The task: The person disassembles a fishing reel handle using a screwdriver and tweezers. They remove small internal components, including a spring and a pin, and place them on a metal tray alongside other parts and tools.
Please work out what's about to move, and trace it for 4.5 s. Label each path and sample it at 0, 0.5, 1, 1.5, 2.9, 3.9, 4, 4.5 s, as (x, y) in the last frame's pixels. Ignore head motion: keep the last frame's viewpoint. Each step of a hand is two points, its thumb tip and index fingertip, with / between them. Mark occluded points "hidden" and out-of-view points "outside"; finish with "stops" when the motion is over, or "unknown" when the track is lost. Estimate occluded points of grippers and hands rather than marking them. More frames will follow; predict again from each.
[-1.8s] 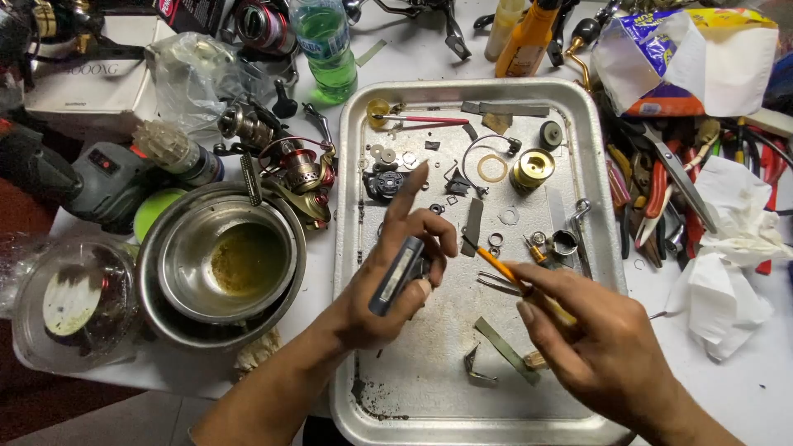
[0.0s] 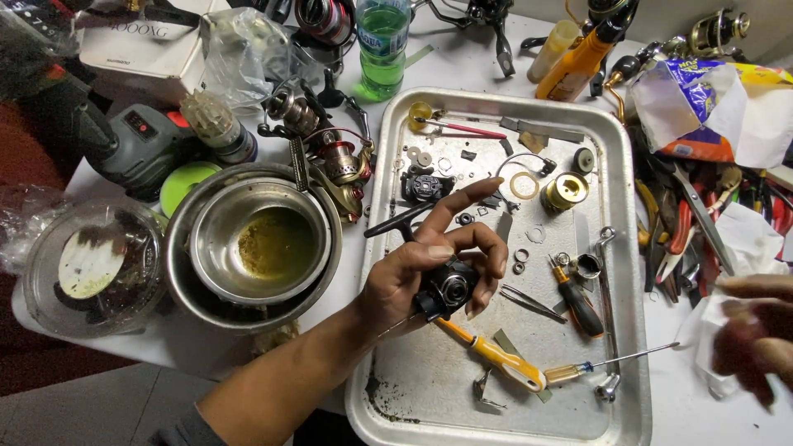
black fishing reel body: (446, 285) (443, 287) (446, 292) (440, 280) (441, 316) (441, 278) (441, 282) (441, 289)
long red-handled screwdriver: (740, 337) (591, 321) (586, 331) (560, 339) (543, 362) (556, 351) (560, 361) (560, 351)
left hand: (444, 255)/(497, 185) (454, 259)/(495, 181) (466, 266)/(501, 185) (443, 305)/(464, 285) (440, 311)/(522, 225) (444, 286)/(484, 165) (442, 287)/(486, 168) (444, 293)/(494, 173)
right hand: (731, 348)/(692, 291) (611, 328)/(582, 307) (591, 350)/(576, 316) (558, 351)/(515, 324) (550, 387)/(518, 333) (554, 369)/(538, 316) (553, 382)/(535, 326) (565, 379)/(542, 330)

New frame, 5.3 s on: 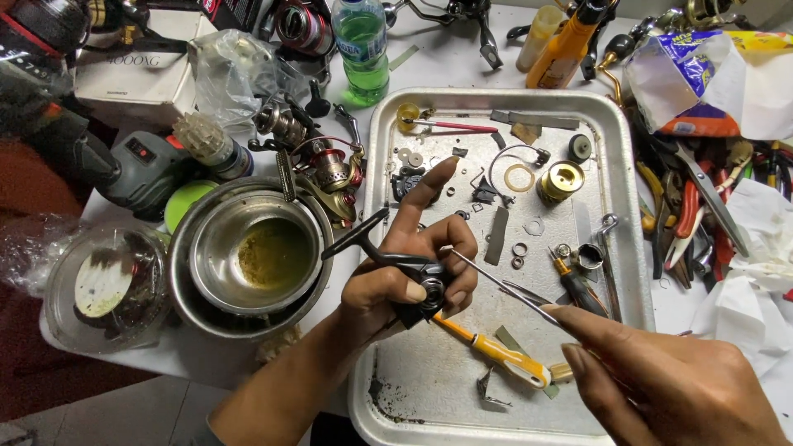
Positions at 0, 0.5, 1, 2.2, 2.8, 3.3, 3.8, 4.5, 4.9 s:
black fishing reel body: (421, 287) (416, 283) (417, 285) (424, 285) (447, 286) (456, 291) stops
long red-handled screwdriver: (572, 332) (567, 311) (534, 323) (551, 327) (525, 341) stops
black and orange screwdriver: (581, 292) (581, 292) (581, 292) (581, 292) (564, 272) (614, 270) (556, 207) (526, 213) (529, 214)
left hand: (418, 293)/(452, 163) (406, 286)/(455, 161) (407, 285)/(458, 164) (422, 288)/(451, 166) (443, 244)/(487, 194) (453, 226)/(504, 211) (446, 225)/(500, 243) (447, 234)/(490, 251) (446, 235)/(492, 253)
right hand: (576, 358)/(553, 312) (564, 323)/(560, 298) (528, 337)/(529, 319) (569, 340)/(538, 301) (544, 300)/(567, 296) (593, 284)/(615, 258) (547, 246)/(539, 238) (517, 252)/(521, 241) (516, 254)/(520, 241)

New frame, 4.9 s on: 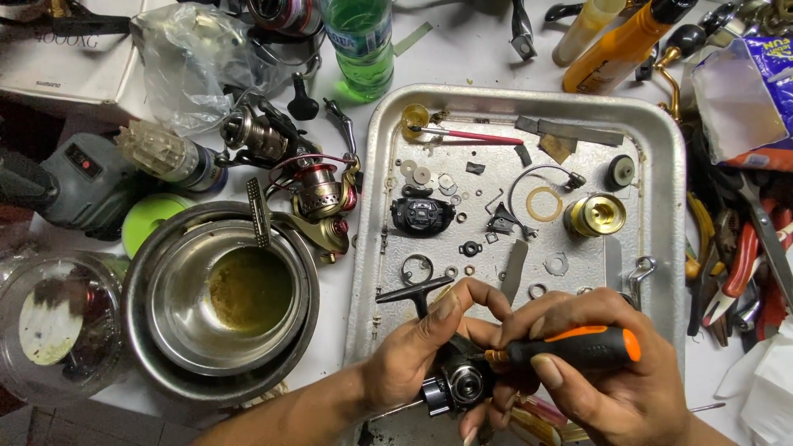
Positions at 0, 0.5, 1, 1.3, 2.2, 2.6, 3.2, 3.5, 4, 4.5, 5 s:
black fishing reel body: (461, 378) (454, 371) (459, 377) (461, 376) (448, 353) (449, 362) (457, 369) (456, 370) (454, 372) (453, 374) (459, 372)
black and orange screwdriver: (575, 349) (572, 382) (576, 398) (568, 397) (532, 397) (565, 401) (570, 357) (579, 362) (575, 378) (581, 379) (555, 431)
left hand: (454, 303)/(508, 320) (451, 294)/(498, 313) (457, 307)/(502, 315) (465, 313)/(505, 313) (437, 283)/(488, 273) (444, 292)/(500, 301) (458, 314)/(507, 288) (455, 319)/(507, 283) (455, 315)/(511, 282) (451, 312)/(513, 278) (463, 316)/(512, 267)
right hand: (545, 362)/(549, 337) (530, 390)/(527, 358) (523, 396)/(532, 372) (519, 400)/(524, 370) (508, 416)/(523, 381) (512, 401)/(527, 364) (530, 364)/(527, 343) (539, 367)/(540, 343) (523, 382)/(526, 353) (535, 385)/(535, 357) (504, 412)/(519, 390)

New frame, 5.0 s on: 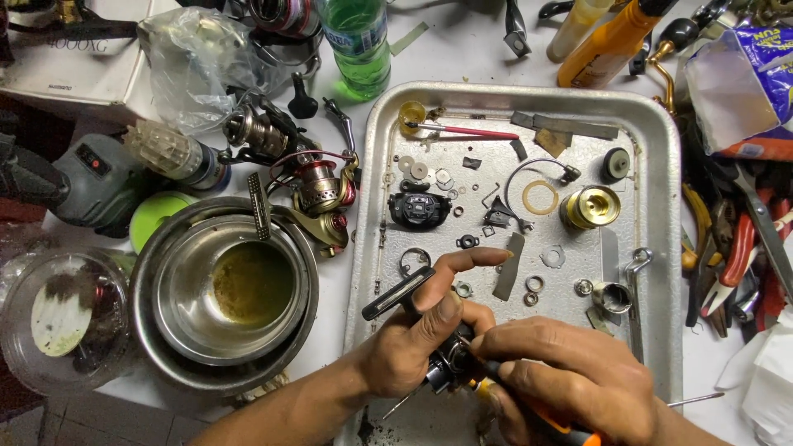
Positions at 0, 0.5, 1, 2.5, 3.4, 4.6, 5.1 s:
black fishing reel body: (452, 356) (445, 344) (442, 345) (454, 357) (436, 351) (428, 349) (429, 356)
black and orange screwdriver: (541, 406) (519, 385) (556, 385) (534, 418) (551, 377) (518, 374) (520, 378)
left hand: (455, 300)/(505, 256) (440, 284)/(491, 232) (436, 282)/(489, 230) (465, 299)/(490, 228) (435, 303)/(475, 219) (479, 377)/(453, 252) (482, 377)/(464, 298)
right hand: (495, 391)/(509, 370) (485, 404)/(502, 385) (507, 391)/(515, 357) (487, 393)/(501, 376) (505, 381)/(514, 345) (492, 378)/(485, 341) (494, 383)/(474, 344)

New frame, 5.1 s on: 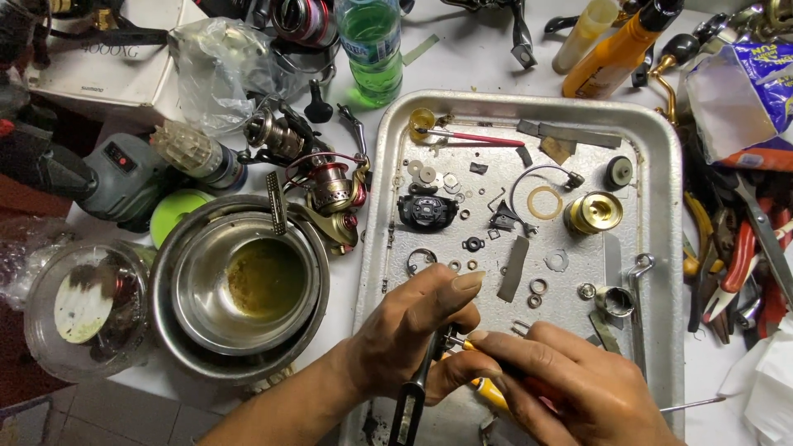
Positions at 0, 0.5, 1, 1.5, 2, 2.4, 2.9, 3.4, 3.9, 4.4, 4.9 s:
black fishing reel body: (436, 344) (439, 349) (440, 343) (439, 343) (437, 329) (435, 328) (441, 327) (433, 319) (430, 320) (446, 327) (458, 339)
black and orange screwdriver: (523, 372) (524, 373) (530, 374) (530, 370) (517, 353) (519, 358) (521, 367) (553, 338) (581, 324) (524, 353) (522, 355)
left hand: (486, 367)/(470, 288) (506, 416)/(475, 285) (494, 416)/(464, 271) (488, 416)/(458, 252) (472, 372)/(447, 204) (456, 346)/(448, 204) (468, 349)/(457, 207) (476, 301)/(474, 309) (461, 287)/(460, 299) (439, 279)/(481, 269) (450, 314)/(503, 256)
right hand: (498, 377)/(479, 338) (505, 383)/(477, 345) (500, 383)/(471, 352) (497, 386)/(469, 346) (494, 355)/(473, 316) (493, 367)/(475, 323) (491, 371)/(472, 324) (523, 336)/(507, 309) (549, 333)/(533, 304) (509, 364)/(487, 333) (505, 363)/(484, 333)

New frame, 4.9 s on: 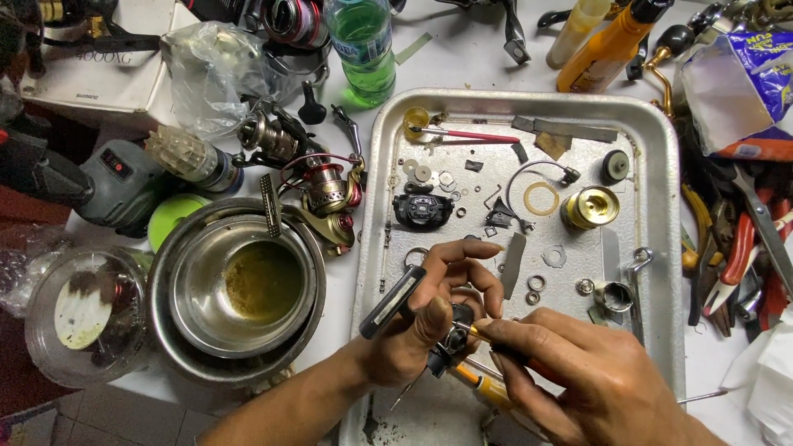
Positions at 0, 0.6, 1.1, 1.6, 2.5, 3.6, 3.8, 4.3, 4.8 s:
black fishing reel body: (451, 337) (450, 327) (451, 338) (450, 336) (447, 350) (450, 349) (453, 345) (463, 352) (456, 343)
black and orange screwdriver: (518, 352) (525, 356) (512, 359) (522, 346) (518, 361) (515, 382) (514, 379) (522, 383) (515, 379)
left hand: (441, 312)/(497, 252) (477, 335)/(475, 218) (458, 326)/(476, 213) (424, 316)/(461, 204) (420, 320)/(491, 225) (486, 372)/(485, 232) (475, 370)/(487, 230) (476, 367)/(520, 255) (478, 359)/(505, 243)
right hand: (501, 360)/(479, 330) (498, 359)/(476, 329) (483, 351)/(483, 337) (481, 342)/(485, 335) (484, 365)/(489, 349) (487, 373)/(488, 355) (491, 366)/(490, 355) (507, 375)/(499, 366) (498, 369)/(503, 365)

